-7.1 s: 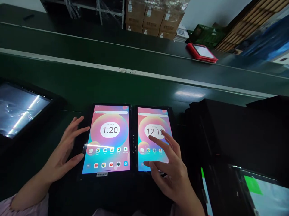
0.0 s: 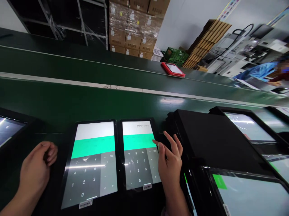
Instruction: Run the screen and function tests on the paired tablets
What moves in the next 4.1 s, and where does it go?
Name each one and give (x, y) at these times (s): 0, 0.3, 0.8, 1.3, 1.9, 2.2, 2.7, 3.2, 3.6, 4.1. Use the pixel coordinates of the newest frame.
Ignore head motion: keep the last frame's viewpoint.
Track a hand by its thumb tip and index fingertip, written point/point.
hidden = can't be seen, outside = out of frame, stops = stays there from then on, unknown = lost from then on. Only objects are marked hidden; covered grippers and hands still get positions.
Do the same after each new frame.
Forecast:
black tray holding two tablets: (120, 160) (120, 160) (120, 160) (120, 160) (120, 160) (120, 160) (120, 160) (120, 162) (127, 160) (121, 168)
left hand: (56, 144)/(52, 152) (55, 146)/(56, 153) (66, 152)/(70, 142) (79, 159)/(75, 141) (82, 164)/(76, 141) (77, 161)/(74, 141) (73, 157)/(72, 140) (69, 153)/(69, 138) (78, 141)/(71, 130) (71, 139)/(68, 129)
right hand: (159, 145)/(152, 140) (146, 151)/(139, 146) (112, 155)/(107, 150) (113, 155)/(110, 152) (112, 158)/(108, 155) (110, 158)/(106, 152) (118, 152)/(114, 147) (138, 143)/(136, 136) (155, 139)/(162, 132) unknown

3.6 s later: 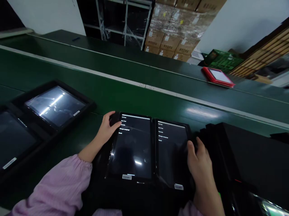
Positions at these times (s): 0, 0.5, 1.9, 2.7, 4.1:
left hand: (119, 122)/(114, 113) (115, 119)/(112, 111) (116, 122)/(118, 117) (116, 125)/(117, 118) (120, 120)/(118, 113)

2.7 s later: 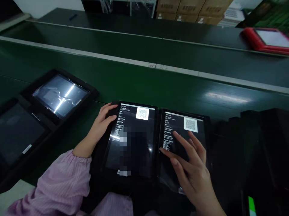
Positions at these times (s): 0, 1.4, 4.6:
black foam tray holding two tablets: (37, 116) (37, 116) (151, 146)
left hand: (116, 115)/(117, 107) (120, 108)/(118, 100) unknown
right hand: (172, 158)/(162, 148) (210, 140)/(198, 132) (235, 164)/(224, 148)

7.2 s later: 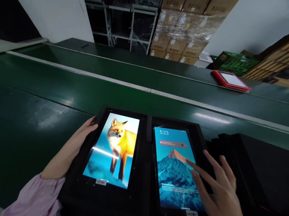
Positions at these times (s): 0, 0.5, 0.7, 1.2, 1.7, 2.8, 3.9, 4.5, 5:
left hand: (100, 121)/(98, 116) (96, 130)/(100, 115) (98, 132)/(98, 114) (104, 165)/(104, 126) (109, 152)/(99, 119) (96, 160)/(94, 122) (92, 118)/(100, 118) (91, 118)/(101, 119) (91, 121)/(99, 119)
right hand: (194, 175)/(186, 164) (212, 178)/(215, 170) (206, 178)/(222, 172) (196, 184)/(229, 169) (212, 182)/(224, 169) (187, 214)/outside (185, 201)/(180, 213) (187, 199)/(182, 210) (186, 188)/(174, 185)

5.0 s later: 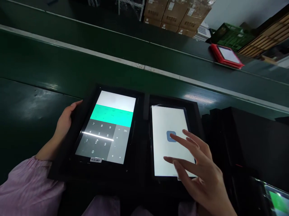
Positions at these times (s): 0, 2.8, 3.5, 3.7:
left hand: (74, 104)/(84, 101) (78, 103)/(84, 99) (84, 107)/(92, 103) (83, 107)/(91, 103)
right hand: (179, 158)/(168, 157) (194, 136)/(183, 131) (191, 124)/(181, 123) (196, 139)/(188, 137)

